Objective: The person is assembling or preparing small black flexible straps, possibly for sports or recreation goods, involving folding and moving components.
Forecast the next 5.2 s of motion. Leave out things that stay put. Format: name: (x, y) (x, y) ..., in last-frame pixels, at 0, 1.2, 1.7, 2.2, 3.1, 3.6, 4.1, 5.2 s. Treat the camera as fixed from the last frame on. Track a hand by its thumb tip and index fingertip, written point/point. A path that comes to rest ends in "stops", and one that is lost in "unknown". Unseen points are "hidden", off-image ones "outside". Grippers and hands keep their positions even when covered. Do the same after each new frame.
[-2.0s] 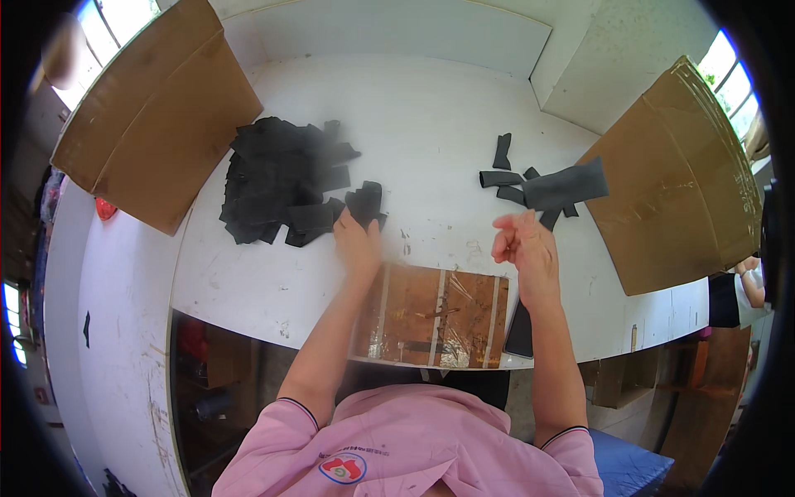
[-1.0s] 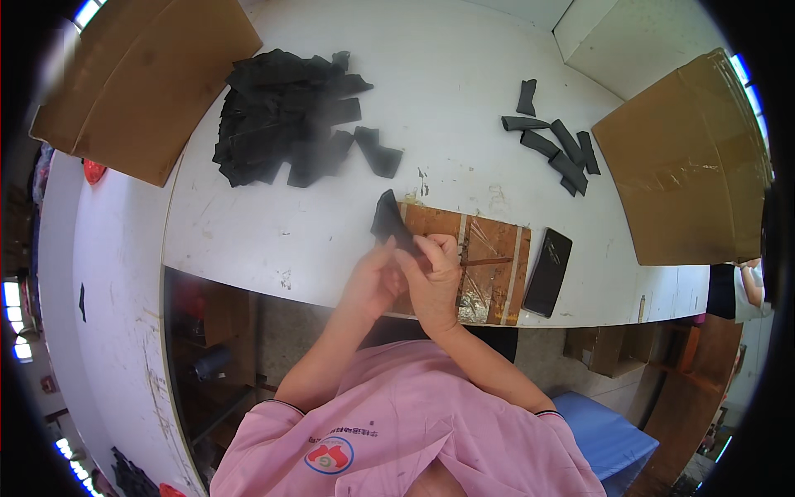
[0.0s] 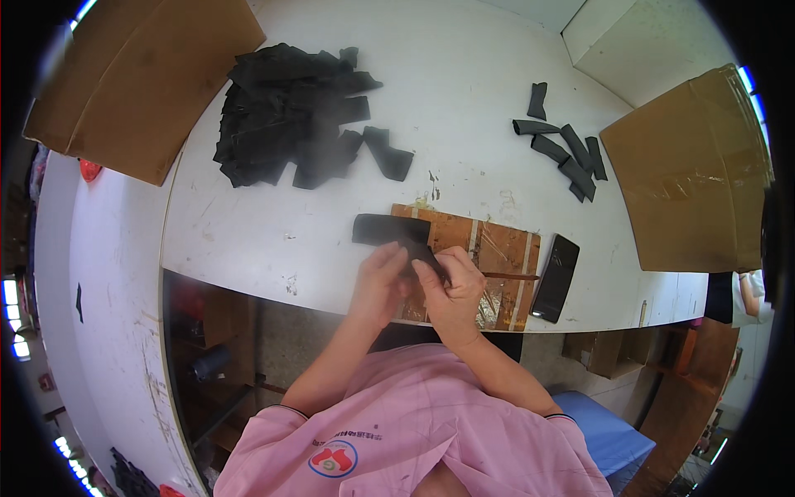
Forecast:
black fabric sleeve: (421, 257) (431, 268) (441, 298) (459, 336) (471, 255) (476, 258) (475, 262) (498, 272)
left hand: (399, 255)/(404, 248) (440, 306)/(439, 307) (439, 310)/(438, 288) (462, 346)/(484, 312) (455, 247)/(477, 226) (475, 255)/(476, 222) (473, 274)/(465, 268) (517, 277)/(515, 262)
right hand: (418, 265)/(428, 265) (444, 320)/(456, 299) (457, 301)/(457, 299) (476, 302)/(474, 309) (496, 248)/(490, 265) (498, 244)/(491, 262) (476, 284)/(496, 277) (481, 283)/(487, 267)

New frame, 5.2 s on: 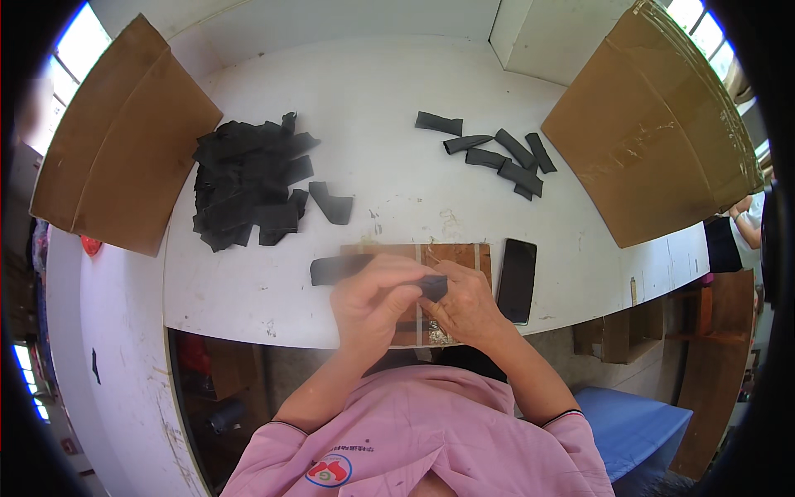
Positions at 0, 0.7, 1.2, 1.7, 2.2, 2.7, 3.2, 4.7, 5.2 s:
black fabric sleeve: (430, 287) (431, 289) (406, 284) (519, 177) (502, 152) stops
black fabric sleeve: (330, 204) (330, 204) (330, 204) (330, 200) (365, 252) (400, 357) (429, 326) (404, 293) (416, 307)
left hand: (421, 287)/(419, 274) (427, 291)/(431, 278) (371, 280)/(381, 275) (335, 205)/(319, 200) (354, 247)/(362, 242) (411, 322)/(410, 315) (413, 321)/(411, 326) (401, 314)/(402, 293) (415, 316)/(410, 294)
right hand: (417, 300)/(420, 284) (417, 299)/(418, 288) (409, 300)/(427, 295) (471, 202)/(457, 221) (402, 342)/(413, 327) (402, 344)/(410, 335) (435, 328)/(440, 324) (422, 307)/(423, 316) (429, 309)/(433, 310)

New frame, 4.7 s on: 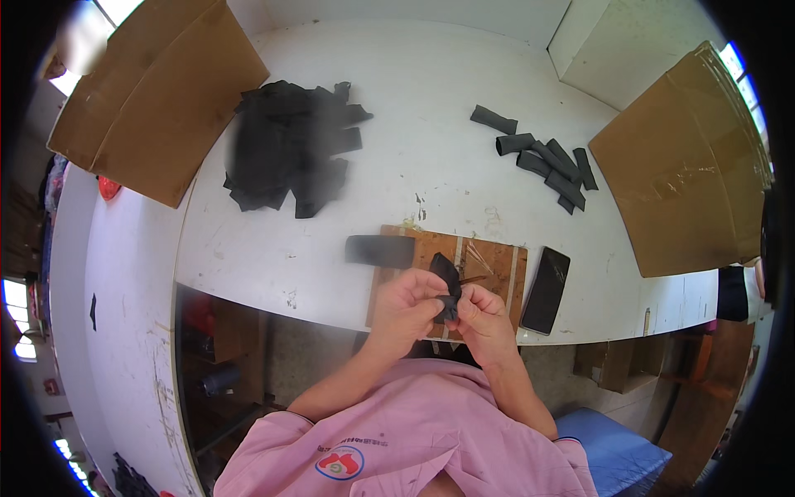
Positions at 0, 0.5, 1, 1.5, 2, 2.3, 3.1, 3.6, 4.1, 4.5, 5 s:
black fabric sleeve: (379, 251) (379, 251) (379, 251) (379, 251) (379, 251) (379, 251) (379, 251) (383, 250) (430, 301) (461, 307) (451, 309)
black fabric sleeve: (446, 285) (467, 300) (452, 286) (455, 277) (438, 270) (461, 274) (447, 278) (572, 133) (541, 135) stops
left hand: (438, 306)/(443, 284) (463, 309)/(464, 286) (431, 267)/(456, 253) (433, 267)/(447, 258) (440, 287)/(442, 283) (484, 290)/(477, 273) (430, 270)/(437, 268) (367, 237)/(360, 228) (416, 317)/(413, 295) (438, 310)/(435, 297) (438, 305)/(437, 304)
right hand: (460, 301)/(459, 311) (480, 304)/(483, 306) (473, 263)/(473, 279) (464, 267)/(463, 282) (451, 296)/(471, 275) (457, 292)/(465, 284) (447, 294)/(466, 290) (538, 200)/(527, 221) (427, 323)/(428, 314) (465, 318)/(469, 305) (471, 326)/(466, 307)

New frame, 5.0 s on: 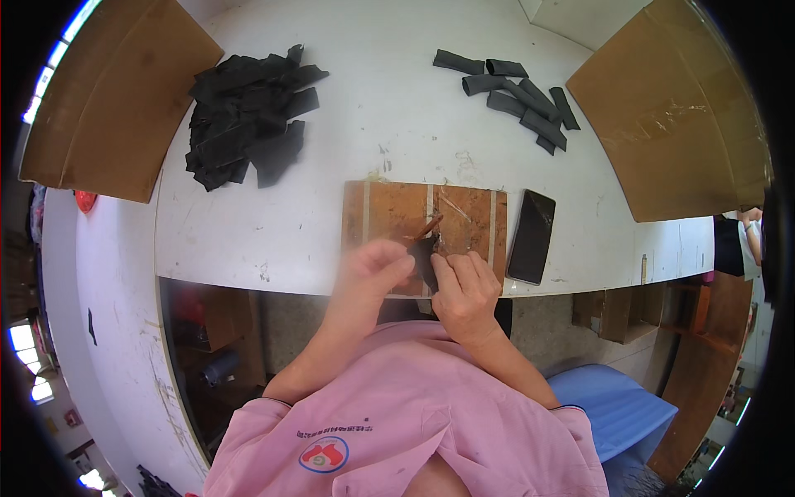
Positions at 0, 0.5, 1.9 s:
right hand: (449, 279)/(440, 259) (410, 283)/(420, 273) (438, 267)/(432, 264)

